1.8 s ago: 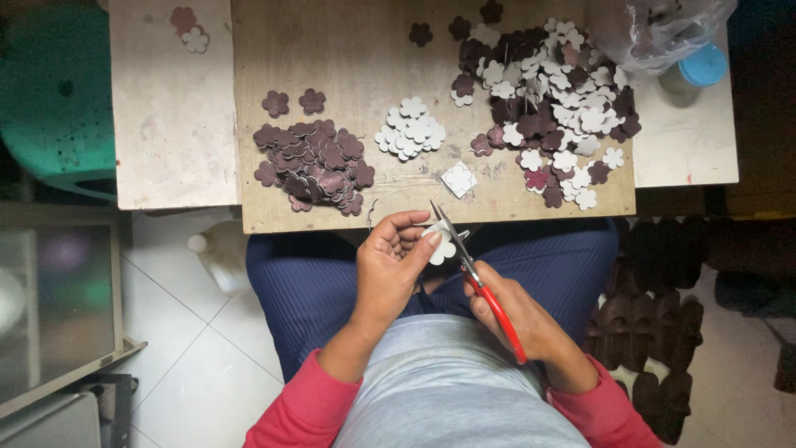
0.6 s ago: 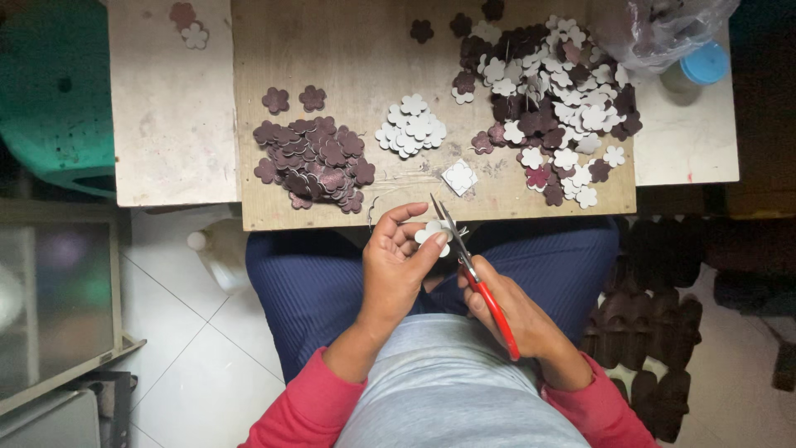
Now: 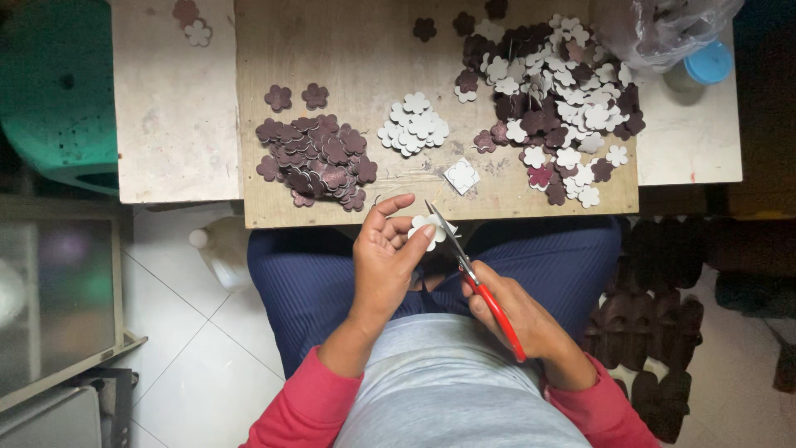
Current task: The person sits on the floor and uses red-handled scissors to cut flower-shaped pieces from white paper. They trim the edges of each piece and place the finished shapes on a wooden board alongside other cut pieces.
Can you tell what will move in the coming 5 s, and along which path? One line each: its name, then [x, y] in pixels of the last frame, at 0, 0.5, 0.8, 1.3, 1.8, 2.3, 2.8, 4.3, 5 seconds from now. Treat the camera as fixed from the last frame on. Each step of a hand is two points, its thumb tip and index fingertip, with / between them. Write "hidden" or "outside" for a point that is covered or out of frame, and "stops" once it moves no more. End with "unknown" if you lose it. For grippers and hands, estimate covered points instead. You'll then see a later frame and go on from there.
white paper flower cutout: [428, 231] [437, 231] [436, 230] [432, 226] [433, 225] [438, 227] [438, 226] [459, 240] [457, 239]
left hand: [429, 231]/[412, 198] [446, 237]/[429, 205] [443, 236]/[424, 201] [433, 232]/[412, 195] [431, 229]/[409, 193] [434, 233]/[414, 196] [436, 231]/[427, 205] [452, 246]/[445, 246] [452, 240]/[443, 230]
right hand: [466, 299]/[465, 291] [464, 294]/[462, 278] [466, 294]/[465, 283] [466, 297]/[471, 291] [465, 299]/[469, 293] [465, 298]/[466, 290] [476, 294]/[452, 283] [469, 295]/[455, 247] [469, 294]/[463, 272]

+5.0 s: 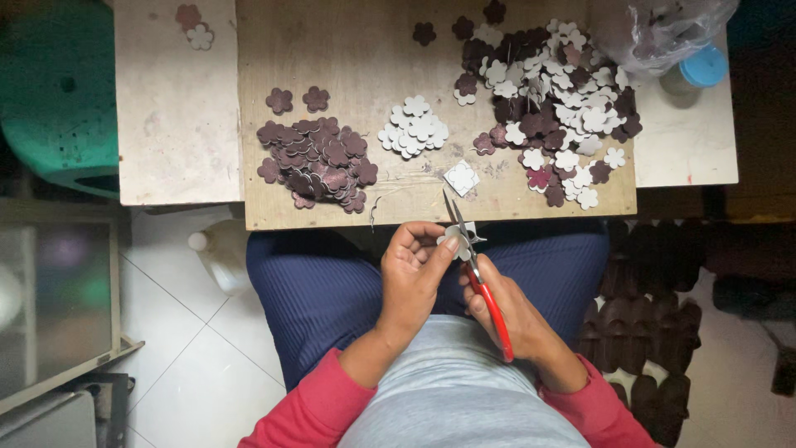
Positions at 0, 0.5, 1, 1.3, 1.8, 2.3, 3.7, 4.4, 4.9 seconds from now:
red-handled scissors: [476, 275] [481, 274] [480, 277] [480, 279] [478, 277] [476, 283] [506, 253] [473, 259] [474, 262]
white paper flower cutout: [456, 241] [459, 244] [453, 246] [449, 245] [447, 249] [437, 250] hidden hidden hidden
white paper square with flower outline: [461, 178] [461, 178] [461, 178] [461, 178] [461, 178] [461, 178] [461, 178] [456, 185] [441, 188]
left hand: [451, 243]/[442, 233] [458, 247]/[453, 229] [452, 246]/[447, 229] [446, 240]/[442, 222] [448, 245]/[440, 222] [442, 245]/[431, 217] [419, 148]/[376, 108] [459, 193]/[454, 171] [443, 184]/[431, 174]
right hand: [468, 296]/[462, 275] [477, 297]/[461, 260] [474, 297]/[462, 274] [474, 297]/[467, 287] [468, 298]/[461, 276] [467, 302]/[465, 290] [497, 266]/[491, 271] [464, 282]/[472, 261] [470, 277]/[456, 269]

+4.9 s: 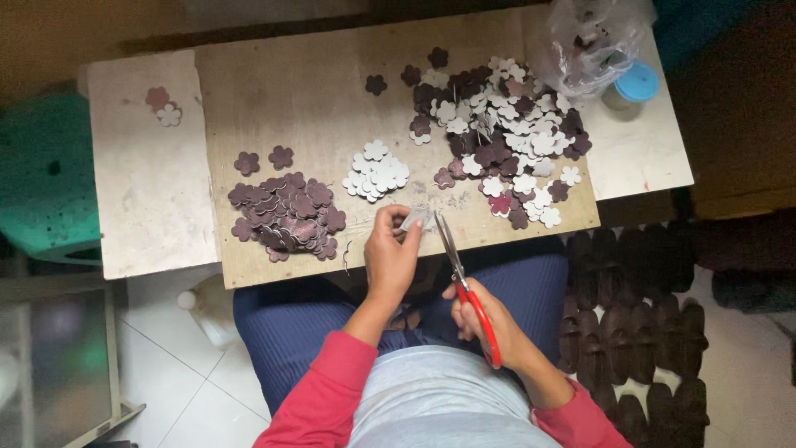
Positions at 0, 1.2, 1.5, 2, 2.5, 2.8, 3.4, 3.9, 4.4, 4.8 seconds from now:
red-handled scissors: [464, 287] [464, 295] [467, 299] [468, 296] [470, 300] [471, 302] [472, 308] [472, 310] [469, 302] [472, 299]
white paper square with flower outline: [418, 221] [422, 256] [422, 258] [426, 263] [423, 260] [421, 260] [417, 259] [417, 259] [424, 263] [439, 268]
left hand: [423, 215]/[411, 206] [430, 258]/[412, 245] [427, 259]/[413, 244] [431, 264]/[419, 244] [431, 266]/[416, 241] [429, 265]/[410, 234] [421, 262]/[406, 237] [418, 261]/[409, 241] [426, 266]/[416, 248] [445, 275]/[437, 260]
right hand: [461, 303]/[448, 296] [456, 317]/[452, 300] [457, 321]/[458, 309] [458, 320]/[453, 299] [465, 323]/[455, 307] [466, 325]/[462, 313] [467, 328]/[474, 325] [466, 331]/[467, 324] [467, 325]/[454, 311] [470, 323]/[451, 301]

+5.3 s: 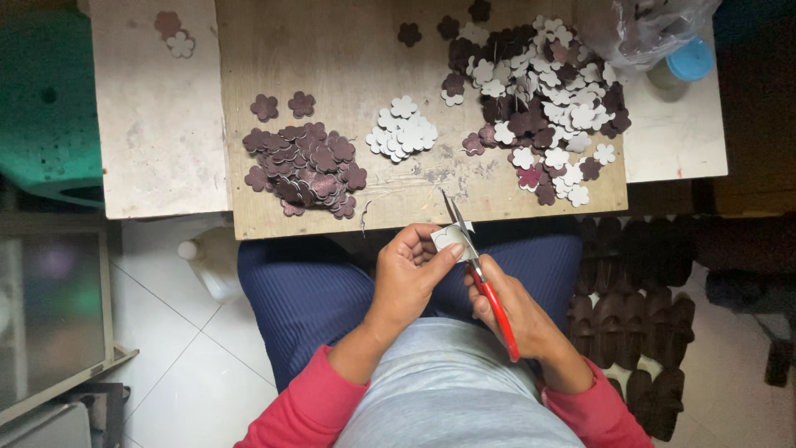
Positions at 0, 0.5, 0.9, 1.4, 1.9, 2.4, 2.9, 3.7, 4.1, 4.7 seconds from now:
white paper square with flower outline: [451, 243] [453, 246] [452, 248] [441, 247] [429, 244] [433, 235] [435, 235] [432, 231] [428, 227] [427, 226]
left hand: [456, 249]/[449, 235] [452, 241]/[449, 228] [451, 245]/[448, 228] [441, 241]/[434, 218] [434, 235]/[424, 212] [444, 240]/[431, 215] [445, 243]/[432, 216] [436, 238]/[419, 206] [430, 235]/[412, 202] [423, 231]/[406, 198]
right hand: [471, 298]/[468, 280] [473, 300]/[461, 267] [473, 299]/[463, 275] [472, 302]/[468, 290] [472, 304]/[472, 299] [472, 300]/[459, 285] [471, 299]/[463, 285] [473, 299]/[473, 296] [474, 304]/[479, 299] [471, 308]/[489, 304]

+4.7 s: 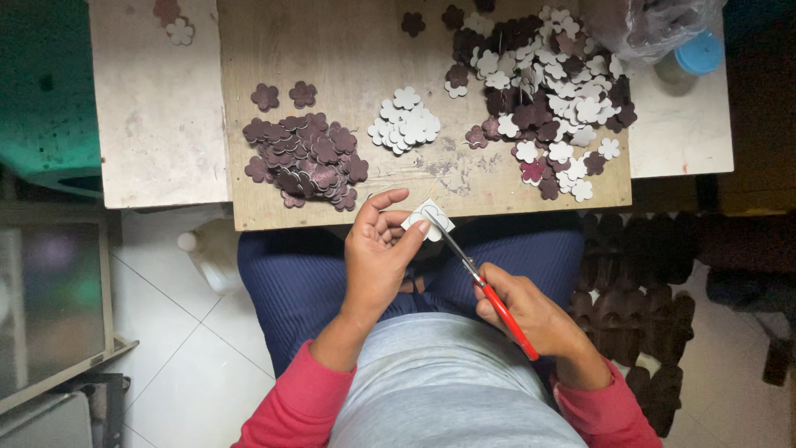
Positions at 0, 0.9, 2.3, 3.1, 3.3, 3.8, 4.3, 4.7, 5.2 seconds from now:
white paper square with flower outline: [428, 220] [451, 234] [451, 239] [437, 236] [431, 234] [423, 227] [430, 232] [427, 229] [427, 225]
left hand: [424, 225]/[407, 192] [449, 242]/[442, 226] [453, 241]/[449, 220] [440, 236]/[430, 211] [436, 234]/[427, 210] [428, 226]/[417, 201] [444, 236]/[430, 209] [442, 235]/[426, 202] [434, 232]/[415, 199]
right hand: [471, 304]/[489, 300] [481, 293]/[453, 274] [480, 293]/[453, 269] [477, 294]/[466, 286] [475, 295]/[469, 290] [472, 298]/[470, 296] [469, 297]/[454, 276] [470, 298]/[462, 286] [469, 298]/[469, 293]

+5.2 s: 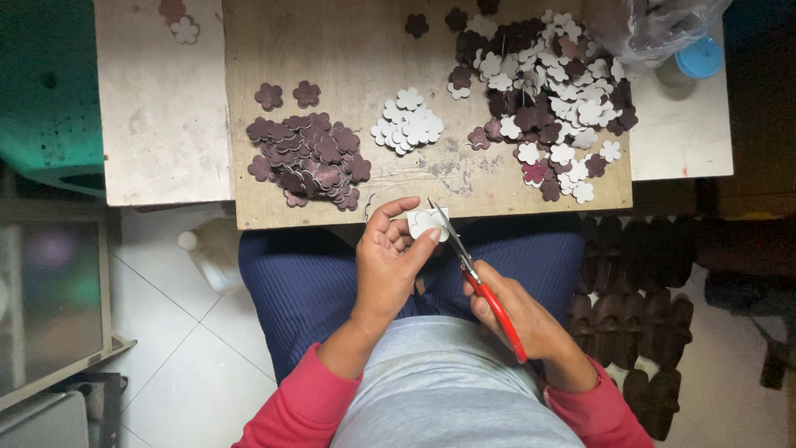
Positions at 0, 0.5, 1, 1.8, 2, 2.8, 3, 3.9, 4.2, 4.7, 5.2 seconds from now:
white paper square with flower outline: [428, 225] [435, 230] [434, 226] [434, 222] [436, 226] [457, 235] [458, 235] [455, 236] [453, 242] [444, 241] [435, 240]
left hand: [435, 233]/[417, 200] [442, 237]/[425, 204] [437, 235]/[414, 197] [430, 228]/[415, 199] [434, 229]/[425, 208] [456, 246]/[451, 242] [458, 247]/[451, 246] [454, 237]/[447, 223] [456, 245]/[450, 225] [446, 242]/[435, 214] [436, 236]/[424, 208]
right hand: [470, 299]/[469, 294] [471, 301]/[459, 282] [469, 302]/[468, 293] [471, 305]/[467, 293] [474, 301]/[459, 285] [485, 298]/[456, 270] [480, 296]/[455, 271] [474, 295]/[456, 272] [479, 299]/[455, 248] [475, 299]/[460, 283] [475, 298]/[467, 292]

